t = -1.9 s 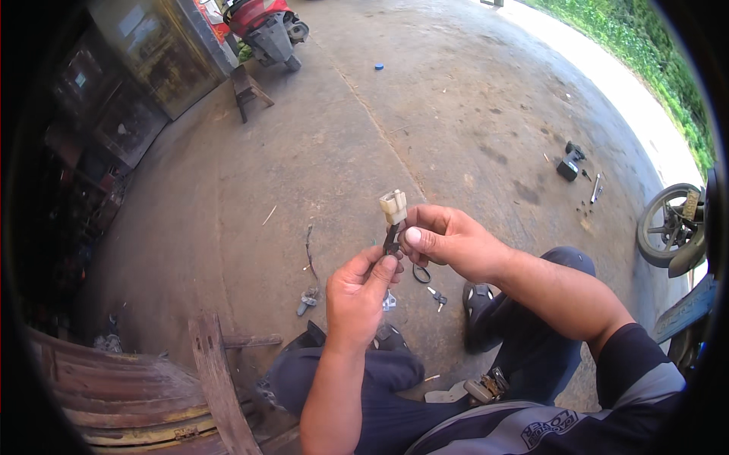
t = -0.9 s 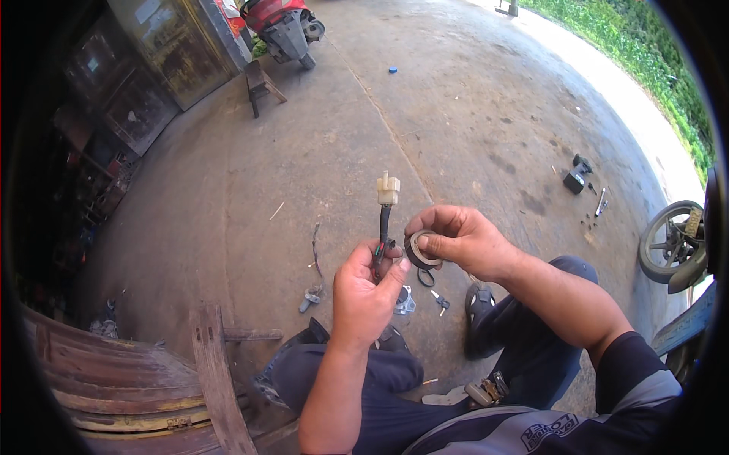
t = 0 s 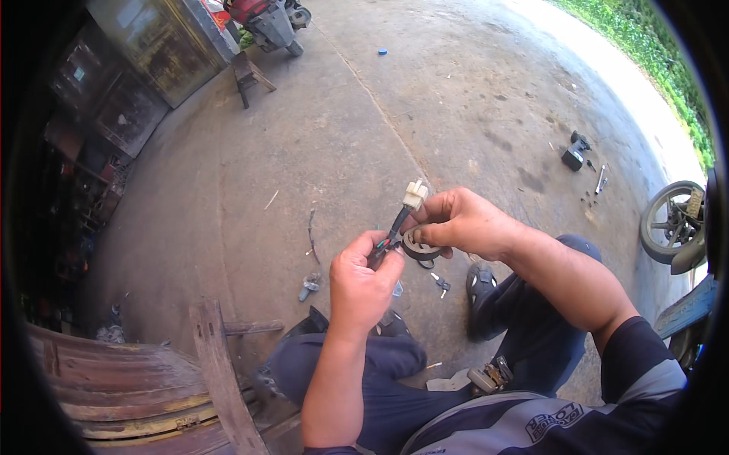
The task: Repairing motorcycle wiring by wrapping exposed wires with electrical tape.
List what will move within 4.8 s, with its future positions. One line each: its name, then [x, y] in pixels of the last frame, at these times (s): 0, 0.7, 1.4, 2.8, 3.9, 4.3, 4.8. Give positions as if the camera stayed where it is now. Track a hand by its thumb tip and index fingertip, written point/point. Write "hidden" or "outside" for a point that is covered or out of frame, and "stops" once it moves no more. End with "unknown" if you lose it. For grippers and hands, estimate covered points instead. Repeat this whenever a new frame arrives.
ignition switch with black cable and white connector: [384, 246] [370, 237] [397, 234] [395, 238] [402, 239] [390, 237] [386, 224]
roll of black electrical tape: [420, 245] [414, 235] [402, 223] [395, 213] [383, 223] [404, 235] [395, 232]
left hand: [397, 248]/[396, 239] [386, 244]/[386, 228] [401, 253]/[375, 207] [382, 242]/[384, 233] [387, 242]/[368, 211] [384, 239]/[365, 206] [372, 233]/[371, 227]
right hand: [416, 237]/[405, 235] [400, 257]/[400, 230] [408, 240]/[419, 226] [412, 218]/[401, 226] [412, 252]/[390, 227] [416, 256]/[412, 240] [412, 244]/[395, 236]

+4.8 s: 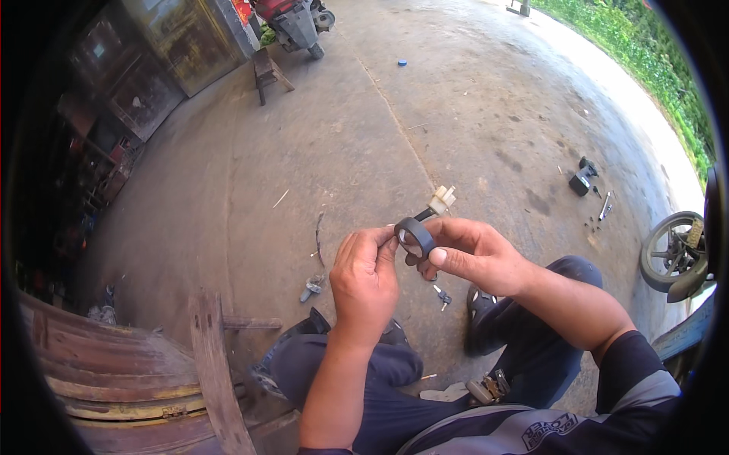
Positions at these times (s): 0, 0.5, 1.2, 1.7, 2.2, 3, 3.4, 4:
ignition switch with black cable and white connector: [404, 230] [426, 233] [427, 247] [400, 237] [430, 243] [421, 245] [421, 242] [408, 250]
roll of black electrical tape: [415, 238] [411, 237] [415, 230] [420, 252] [411, 226] [416, 221] [399, 238] [414, 258]
left hand: [390, 238]/[389, 232] [410, 252]/[407, 244] [417, 259]/[413, 256] [390, 242]/[385, 241] [415, 256]/[416, 252] [409, 251]/[408, 242] [406, 253]/[399, 235] [395, 248]/[393, 237]
right hand: [432, 250]/[413, 242] [435, 257]/[424, 225] [427, 257]/[423, 238] [422, 278]/[421, 276] [432, 238]/[430, 228] [434, 254]/[434, 230] [448, 259]/[431, 249] [435, 261]/[416, 244]

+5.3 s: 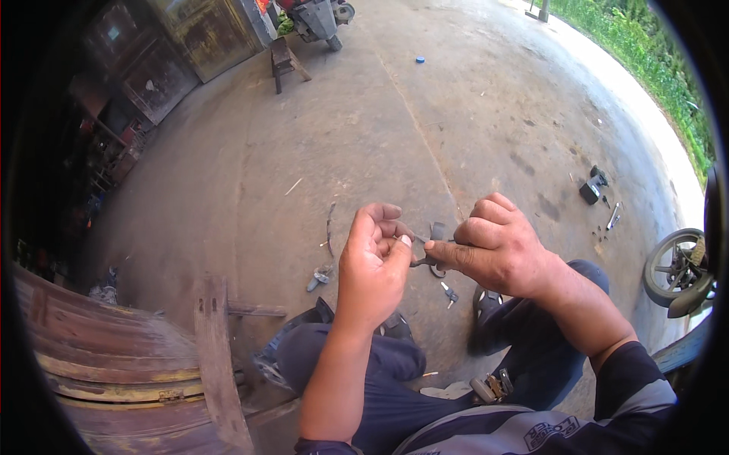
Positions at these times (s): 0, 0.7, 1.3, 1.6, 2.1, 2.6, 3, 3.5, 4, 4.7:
ignition switch with black cable and white connector: [421, 262] [439, 254] [422, 261] [427, 264] [447, 248] [433, 276] [440, 259] [442, 234] [428, 229] [427, 232]
roll of black electrical tape: [437, 241] [409, 246] [428, 262] [442, 264] [438, 274] [427, 254] [444, 242] [445, 233] [443, 237] hidden
left hand: [401, 244]/[392, 214] [419, 234]/[416, 225] [414, 254]/[417, 231] [409, 252]/[422, 224] [424, 263]/[439, 245] [445, 238]/[433, 242] [430, 246]/[437, 239] [436, 254]/[433, 259] [429, 238]/[422, 243] [423, 240]/[426, 229]
right hand: [454, 266]/[433, 250] [454, 265]/[447, 245] [457, 260]/[429, 244] [455, 264]/[441, 247] [457, 253]/[453, 237] [455, 282]/[451, 260] [458, 258]/[452, 239] [459, 243]/[478, 181] [437, 256]/[437, 233] [438, 255]/[444, 246]

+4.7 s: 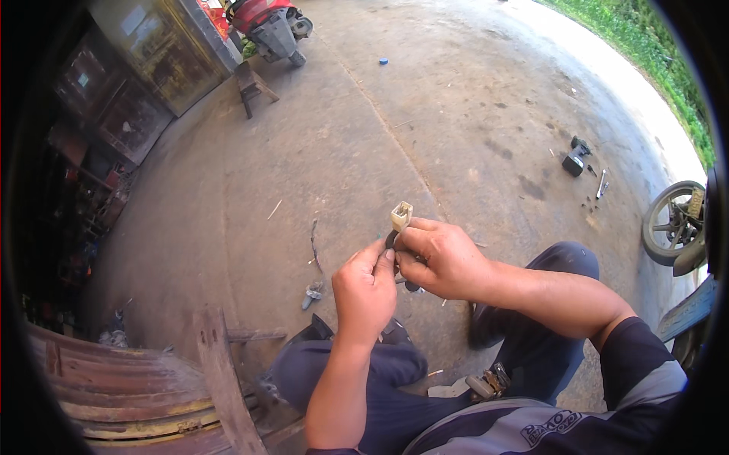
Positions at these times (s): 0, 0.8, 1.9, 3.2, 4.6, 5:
ignition switch with black cable and white connector: [390, 243] [321, 248] [381, 234] [408, 244] [413, 259] [392, 250]
roll of black electrical tape: hidden hidden hidden hidden [404, 246] [406, 262]
left hand: [387, 252]/[389, 239] [325, 243]/[321, 239] [378, 248]/[379, 239] [401, 258]/[397, 241] [401, 267]/[400, 252] [383, 262]/[382, 248]
right hand: [402, 265]/[407, 255] [407, 288]/[406, 280] [403, 254]/[398, 249] [412, 237]/[390, 206] [411, 236]/[417, 238] [414, 256]/[395, 240]

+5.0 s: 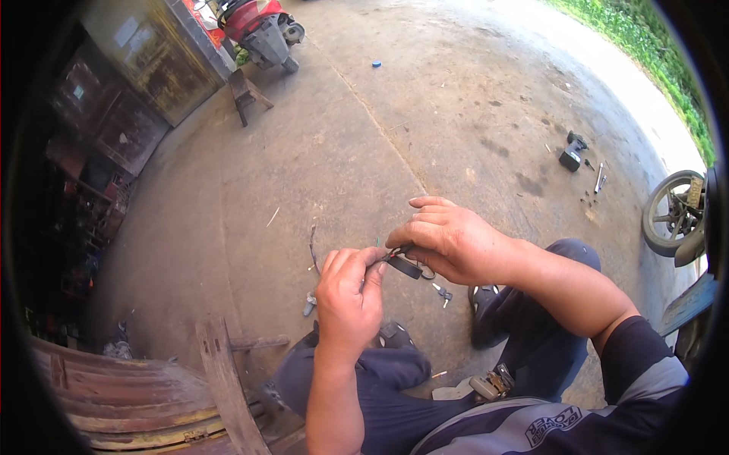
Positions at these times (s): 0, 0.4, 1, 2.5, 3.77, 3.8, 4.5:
ignition switch with black cable and white connector: [390, 256] [400, 256] [397, 256] [380, 307] [389, 249] [388, 249] [314, 243]
roll of black electrical tape: [404, 267] [427, 263] [389, 223] [396, 297] hidden hidden hidden
left hand: [381, 267]/[379, 254] [390, 267]/[393, 253] [395, 264]/[382, 243] [388, 268]/[390, 262] [386, 258]/[384, 249] [384, 256]/[381, 248] [320, 244]/[322, 238]
right hand: [412, 261]/[392, 246] [421, 254]/[402, 241] [422, 253]/[398, 228] [421, 294]/[395, 283] [392, 273]/[409, 261] [392, 269]/[408, 259] [405, 262]/[413, 260]

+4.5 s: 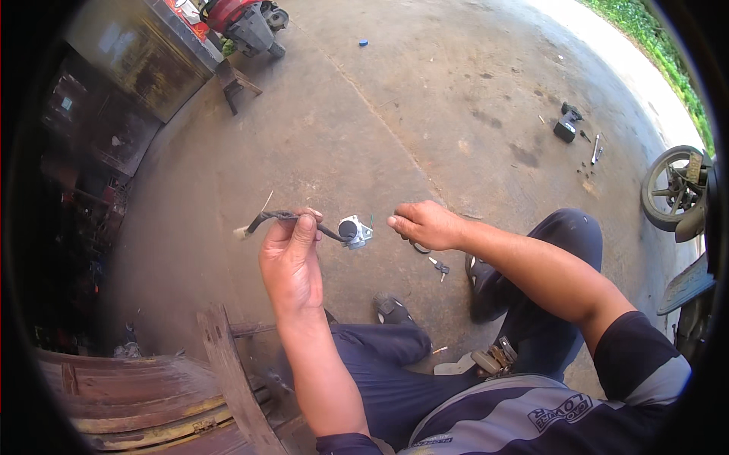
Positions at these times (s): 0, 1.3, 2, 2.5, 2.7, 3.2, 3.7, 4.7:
ignition switch with black cable and white connector: [298, 218] [294, 237] [276, 209] [270, 198] [318, 148] [306, 166] [309, 206] [426, 126]
bunch of keys with black heads: [441, 268] [443, 264] [326, 326] [184, 376] [220, 375] [235, 394] [235, 394] hidden
left hand: [303, 219]/[306, 213] [283, 225]/[295, 215] [270, 216]/[285, 208] [272, 198]/[280, 188] [312, 149]/[330, 149] [299, 165]/[310, 161] [276, 207]/[277, 181] [316, 147]/[323, 136]
right hand: [396, 234]/[406, 233] [446, 271]/[454, 260] [394, 240]/[392, 232] [192, 349]/[192, 348] [224, 363]/[226, 362] [183, 356]/[170, 343] [399, 280]/[370, 249] [524, 128]/[497, 142]

